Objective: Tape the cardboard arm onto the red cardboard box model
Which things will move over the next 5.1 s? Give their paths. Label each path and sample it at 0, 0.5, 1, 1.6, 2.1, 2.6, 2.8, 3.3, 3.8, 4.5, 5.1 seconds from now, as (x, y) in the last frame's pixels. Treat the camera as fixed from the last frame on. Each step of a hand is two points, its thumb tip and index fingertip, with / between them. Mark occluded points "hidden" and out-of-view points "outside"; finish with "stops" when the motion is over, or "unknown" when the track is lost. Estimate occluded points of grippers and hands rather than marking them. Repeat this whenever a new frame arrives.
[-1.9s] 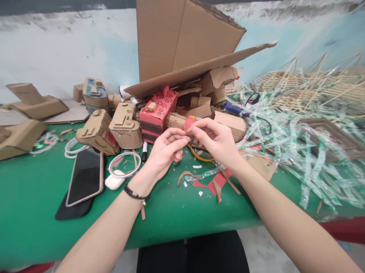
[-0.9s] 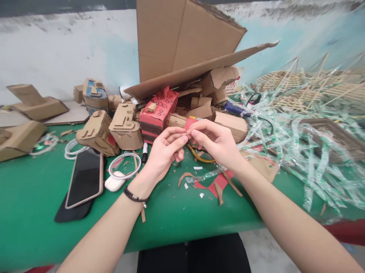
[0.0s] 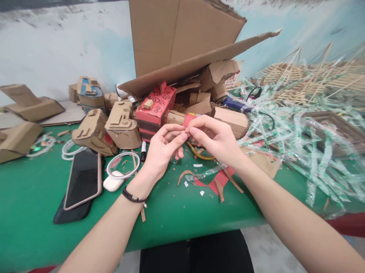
tiny cardboard arm piece: (188, 132) (187, 132) (187, 131) (188, 129) (179, 128) (171, 126) (170, 127) (171, 126) (169, 130) (171, 130) (182, 131)
left hand: (192, 134)/(183, 130) (192, 133)/(183, 131) (192, 132)/(183, 133) (189, 131)/(182, 131) (180, 131)/(178, 128) (168, 130)/(171, 127) (166, 130)/(168, 128) (171, 128)/(172, 128) (167, 131)/(169, 131) (175, 125)/(170, 133) (187, 129)/(182, 138)
right hand: (188, 130)/(188, 135) (188, 131)/(187, 135) (188, 129)/(188, 135) (192, 124)/(190, 127) (188, 129)/(181, 128) (181, 144)/(169, 127) (182, 144)/(168, 128) (186, 135)/(173, 125) (180, 147)/(167, 131) (186, 134)/(173, 132) (181, 134)/(185, 133)

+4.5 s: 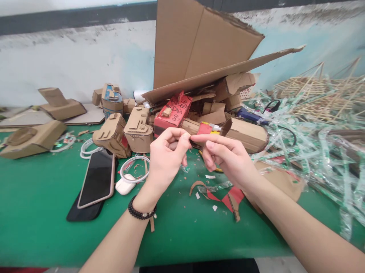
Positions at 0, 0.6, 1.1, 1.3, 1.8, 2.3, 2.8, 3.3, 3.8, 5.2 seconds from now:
tiny cardboard arm piece: (190, 138) (201, 140) (202, 140) (201, 140) (199, 141) (198, 140) (201, 140) (202, 140) (200, 141) (204, 138)
left hand: (195, 133)/(187, 141) (206, 138)/(200, 146) (206, 138)/(201, 146) (206, 138)/(200, 146) (204, 138)/(198, 147) (203, 138)/(201, 147) (207, 138)/(202, 147) (206, 139)/(202, 147) (204, 140)/(206, 143) (206, 138)/(203, 139)
right hand: (205, 143)/(191, 140) (202, 143)/(204, 142) (203, 144)/(202, 142) (202, 144)/(200, 142) (201, 148)/(198, 143) (205, 144)/(200, 143) (202, 144)/(201, 140) (202, 145)/(201, 142) (211, 142)/(199, 141) (209, 138)/(204, 136)

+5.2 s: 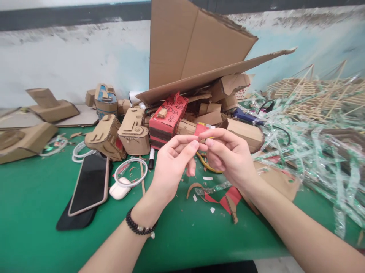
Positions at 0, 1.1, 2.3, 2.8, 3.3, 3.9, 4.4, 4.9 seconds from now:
tiny cardboard arm piece: (200, 140) (188, 138) (205, 147) (205, 148) (204, 145) (206, 146) (204, 146) (204, 151)
left hand: (202, 140)/(199, 141) (187, 140)/(185, 140) (210, 148)/(199, 150) (208, 148)/(198, 153) (207, 147)/(198, 147) (211, 151)/(197, 146) (209, 151)/(193, 141) (214, 157)/(192, 144)
right hand: (205, 140)/(200, 138) (200, 150)/(189, 137) (207, 148)/(207, 150) (209, 149)/(207, 153) (209, 148)/(205, 150) (209, 146)/(209, 146) (209, 146)/(204, 147) (206, 152)/(202, 154)

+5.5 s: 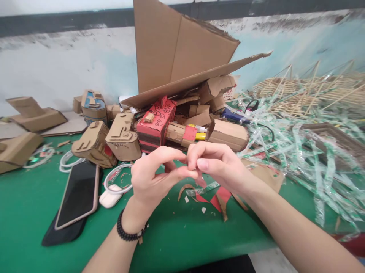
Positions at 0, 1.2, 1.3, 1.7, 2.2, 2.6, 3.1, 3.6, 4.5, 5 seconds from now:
tiny cardboard arm piece: (188, 161) (187, 159) (188, 158) (187, 155) (197, 143) (185, 155) (179, 179) hidden hidden hidden
left hand: (199, 170)/(185, 161) (190, 165)/(185, 158) (190, 164)/(186, 158) (183, 160)/(183, 155) (172, 170)/(166, 169) (165, 191)/(169, 197) (174, 184)/(175, 175) (167, 194)/(161, 199) outside (164, 207)/(175, 211)
right hand: (195, 165)/(192, 171) (189, 165)/(190, 161) (189, 162)/(189, 162) (193, 160)/(184, 158) (196, 145)/(202, 148) (187, 159)/(187, 156) (174, 191)/(188, 185) (178, 166)/(178, 168) (175, 167)/(175, 167) (177, 179)/(175, 181)

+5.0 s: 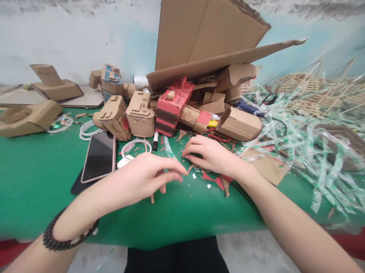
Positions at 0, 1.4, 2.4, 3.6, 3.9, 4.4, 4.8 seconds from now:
white double-sided tape roll: (137, 149) (137, 149) (137, 149) (184, 157) (184, 154) (193, 138) (193, 131)
left hand: (176, 174)/(184, 179) (165, 136)/(173, 137) (129, 128)/(139, 125) (198, 134)/(195, 145) (200, 129)/(193, 138) (193, 132)/(188, 132) (199, 133)/(192, 130)
right hand: (186, 156)/(184, 158) (186, 154)/(189, 159) (189, 148)/(191, 149) (206, 132)/(202, 132) (205, 132)/(201, 132) (206, 133)/(205, 134) (206, 132)/(202, 134)

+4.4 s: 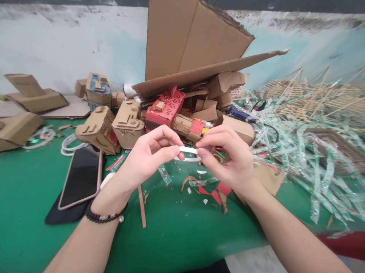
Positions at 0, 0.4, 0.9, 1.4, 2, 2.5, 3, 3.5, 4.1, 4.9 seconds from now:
white double-sided tape roll: (186, 154) (186, 146) (187, 155) (187, 168) (187, 177) (187, 180) (187, 171) (186, 170) (178, 162) (180, 159)
tiny cardboard arm piece: (197, 148) (196, 146) (193, 151) (191, 155) (195, 155) (196, 157) (191, 154) (189, 153) (190, 154) (193, 153)
left hand: (185, 148)/(180, 148) (192, 148)/(185, 145) (191, 152)/(186, 144) (190, 158)/(188, 147) (190, 159)/(192, 152) (190, 161)/(194, 154) (190, 156)/(191, 149) (191, 156)/(190, 149) (192, 160)/(191, 149) (189, 162)/(191, 149)
right hand: (199, 148)/(199, 150) (200, 147)/(196, 149) (197, 150)/(193, 153) (197, 157)/(194, 159) (191, 165)/(199, 158) (192, 167)/(200, 160) (196, 159)/(194, 159) (200, 158)/(193, 161) (198, 160)/(195, 165) (195, 159)/(197, 168)

